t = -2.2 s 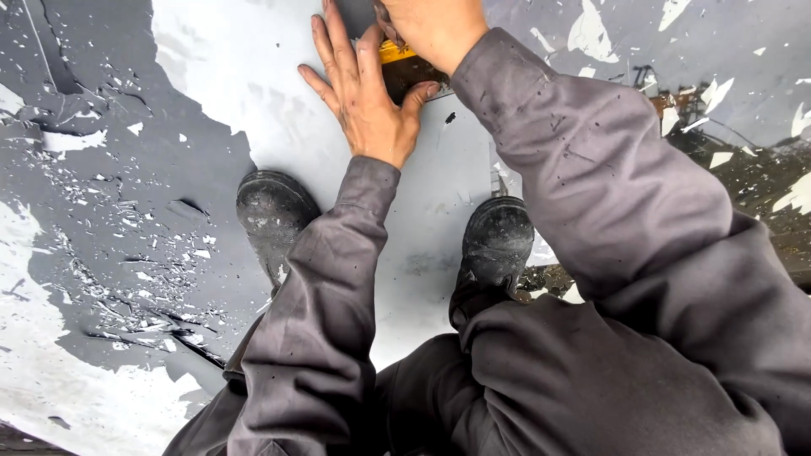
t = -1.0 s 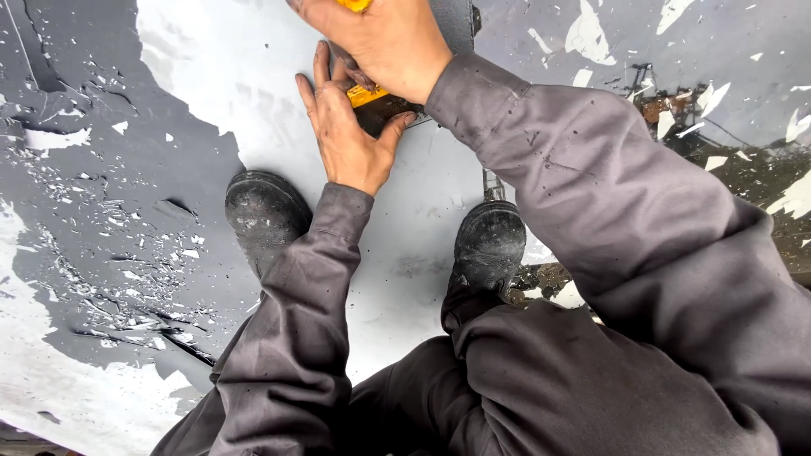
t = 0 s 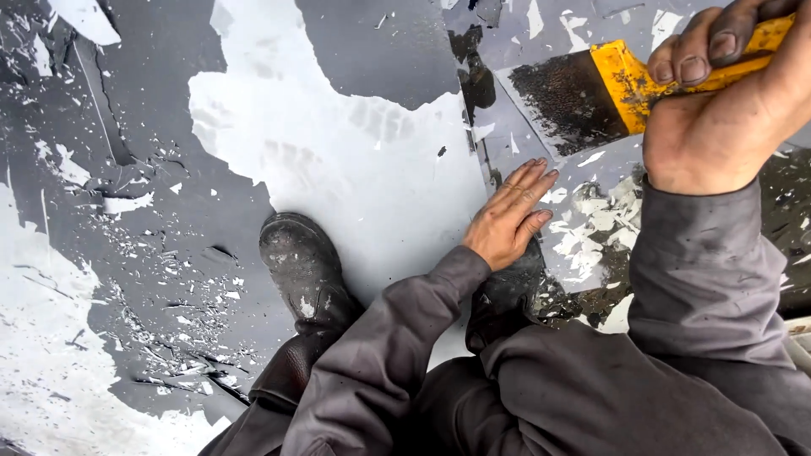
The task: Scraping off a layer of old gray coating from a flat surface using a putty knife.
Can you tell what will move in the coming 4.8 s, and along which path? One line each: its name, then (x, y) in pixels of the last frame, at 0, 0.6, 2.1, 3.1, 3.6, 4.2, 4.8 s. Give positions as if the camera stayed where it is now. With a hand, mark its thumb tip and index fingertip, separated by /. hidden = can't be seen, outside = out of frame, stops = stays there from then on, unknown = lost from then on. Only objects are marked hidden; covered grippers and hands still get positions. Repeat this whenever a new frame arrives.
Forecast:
putty knife with yellow handle: (623, 89) (676, 111) (445, 196) (457, 113) (453, 178) (448, 161) (429, 157)
left hand: (548, 222)/(555, 177) (491, 190)/(510, 148) (418, 176)/(426, 171) (436, 91)/(427, 87) (439, 149)/(435, 141) (424, 132)/(430, 143) (414, 119)/(422, 130)
right hand: (732, 42)/(685, 62) outside/(791, 67) (446, 300)/(461, 278) (459, 129)/(449, 143) (459, 180)/(446, 191) (441, 162)/(434, 178) (415, 150)/(405, 166)

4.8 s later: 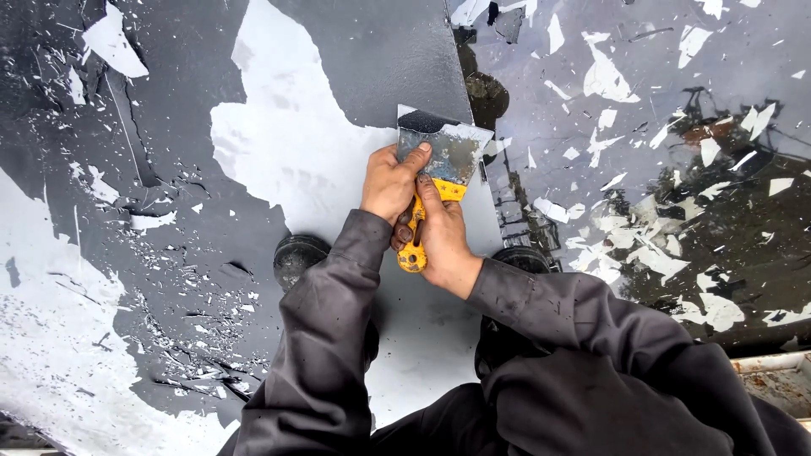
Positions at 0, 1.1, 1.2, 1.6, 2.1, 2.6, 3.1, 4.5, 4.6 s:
putty knife with yellow handle: (437, 184) (471, 183) (470, 183) (463, 190) (473, 196) (458, 153) (439, 181) (377, 185) (381, 158)
left hand: (424, 145)/(431, 156) (447, 145)/(456, 152) (444, 145)/(453, 154) (446, 147)/(453, 156) (443, 155)/(454, 154) (436, 115)/(438, 120) (415, 140)/(420, 135) (271, 240)/(260, 239) (167, 277)/(172, 277)
right hand: (423, 178)/(413, 192) (464, 180)/(453, 198) (460, 178)/(450, 197) (454, 186)/(442, 206) (471, 203)/(459, 209) (453, 153)/(446, 164) (439, 206)/(418, 223) (380, 223)/(397, 226) (393, 201)/(408, 198)

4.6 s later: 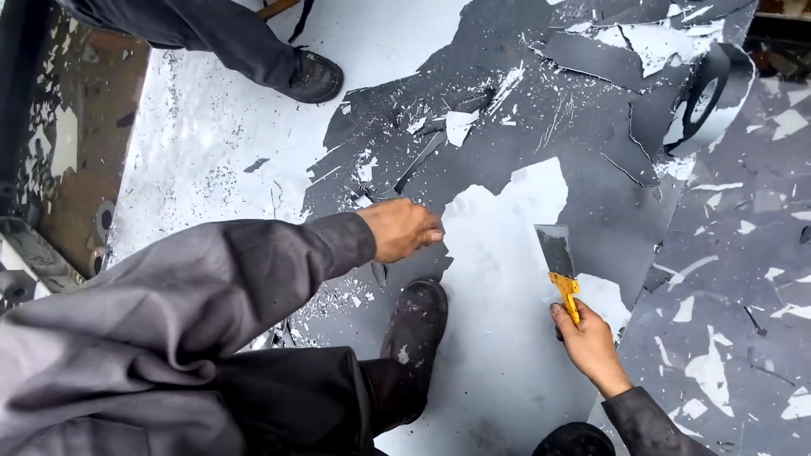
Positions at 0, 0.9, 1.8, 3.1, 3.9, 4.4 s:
putty knife with yellow handle: (563, 279) (445, 106) outside (426, 185) (573, 319) (568, 312)
left hand: (441, 240)/(426, 241) (319, 88)/(352, 95) outside (354, 164)/(363, 170) (556, 270)/(563, 277) (564, 281)/(562, 299)
right hand: (552, 309)/(556, 317) (450, 135)/(474, 113) outside (421, 221)/(460, 220) (574, 319)/(566, 320) (576, 304)/(583, 314)

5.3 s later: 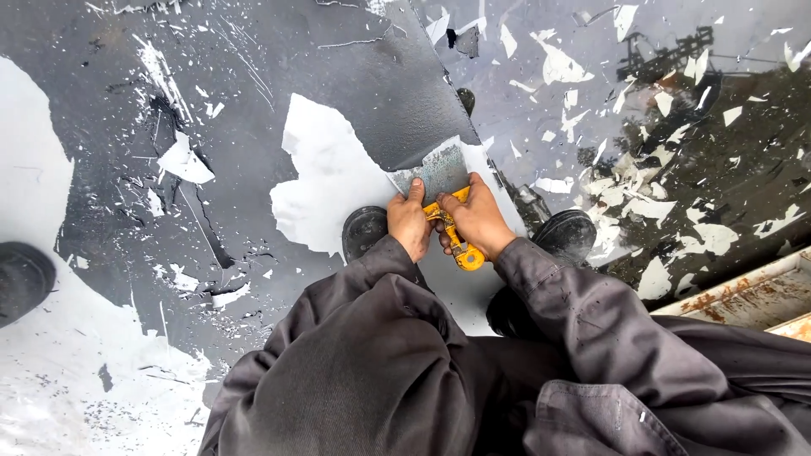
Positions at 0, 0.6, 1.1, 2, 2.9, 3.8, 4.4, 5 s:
putty knife with yellow handle: (444, 199) (451, 178) (376, 130) (464, 210) (451, 187) (460, 105) (448, 189) (477, 90)
left hand: (414, 179)/(427, 189) (430, 182)/(432, 181) (355, 174)/(380, 182) (449, 184)/(448, 178) (443, 156)/(442, 167) (424, 147)/(436, 147) (438, 163)/(441, 169) (474, 55)/(482, 65)
right hand: (440, 199)/(457, 181) (452, 171)/(464, 131) (378, 121)/(388, 109) (476, 204)/(476, 194) (458, 182)/(461, 181) (469, 100)/(468, 111) (455, 180)/(456, 183) (492, 85)/(494, 87)

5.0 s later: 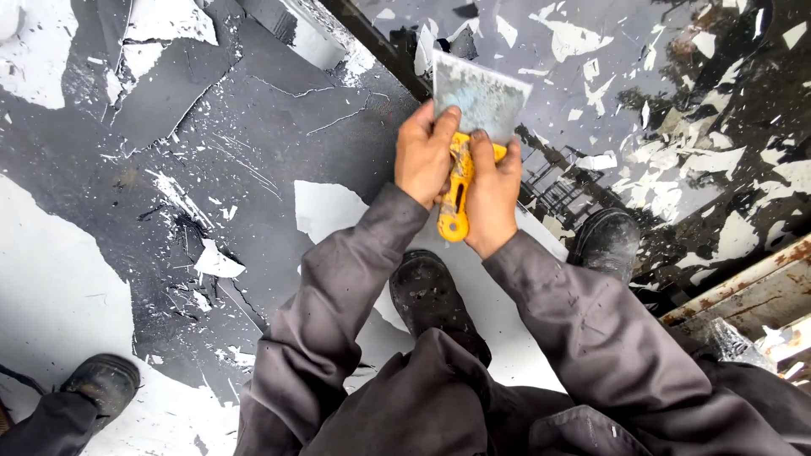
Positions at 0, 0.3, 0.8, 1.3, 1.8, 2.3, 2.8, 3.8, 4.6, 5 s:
putty knife with yellow handle: (468, 142) (452, 252) (445, 219) (445, 224) (468, 187) (501, 255) (476, 227) (451, 171) (361, 228) (257, 278)
left hand: (454, 109)/(466, 115) (444, 216)/(450, 213) (444, 186)/(441, 199) (450, 187)/(448, 193) (457, 159)/(455, 173) (495, 221)/(497, 221) (470, 192)/(473, 195) (444, 128)/(448, 139) (320, 240)/(326, 222) (219, 369)/(236, 351)
right hand: (482, 134)/(486, 131) (457, 243)/(459, 242) (448, 212)/(452, 220) (452, 212)/(459, 218) (468, 179)/(478, 171) (501, 247)/(509, 244) (480, 218)/(486, 217) (453, 160)/(462, 162) (383, 258)/(392, 237) (288, 304)/(301, 273)

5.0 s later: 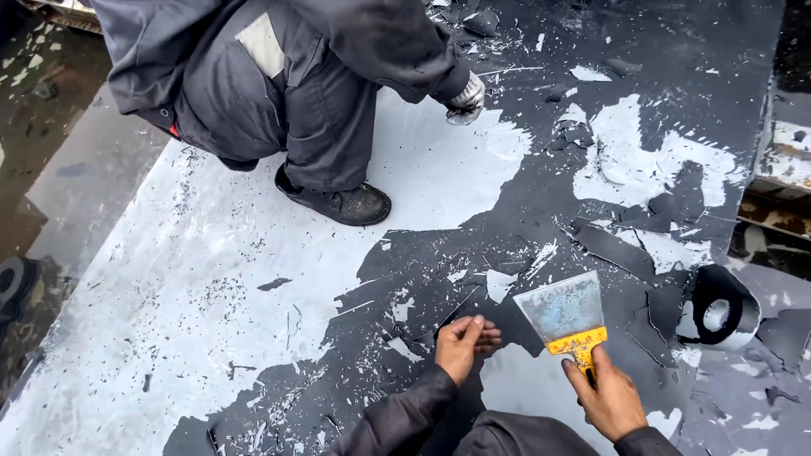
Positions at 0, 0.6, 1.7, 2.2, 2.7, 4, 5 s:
putty knife with yellow handle: (575, 338) (580, 407) outside (688, 401) outside outside (577, 404)
left hand: (479, 319)/(490, 327) (551, 359)/(551, 365) (656, 427)/(650, 431) (701, 375)/(689, 377) (675, 449)/outside (675, 446)/outside (573, 388)/(578, 395)
right hand: (568, 364)/(588, 368) (573, 440)/(588, 424) (668, 454)/(663, 453) (713, 392)/(708, 391) outside outside (604, 403)/(625, 411)

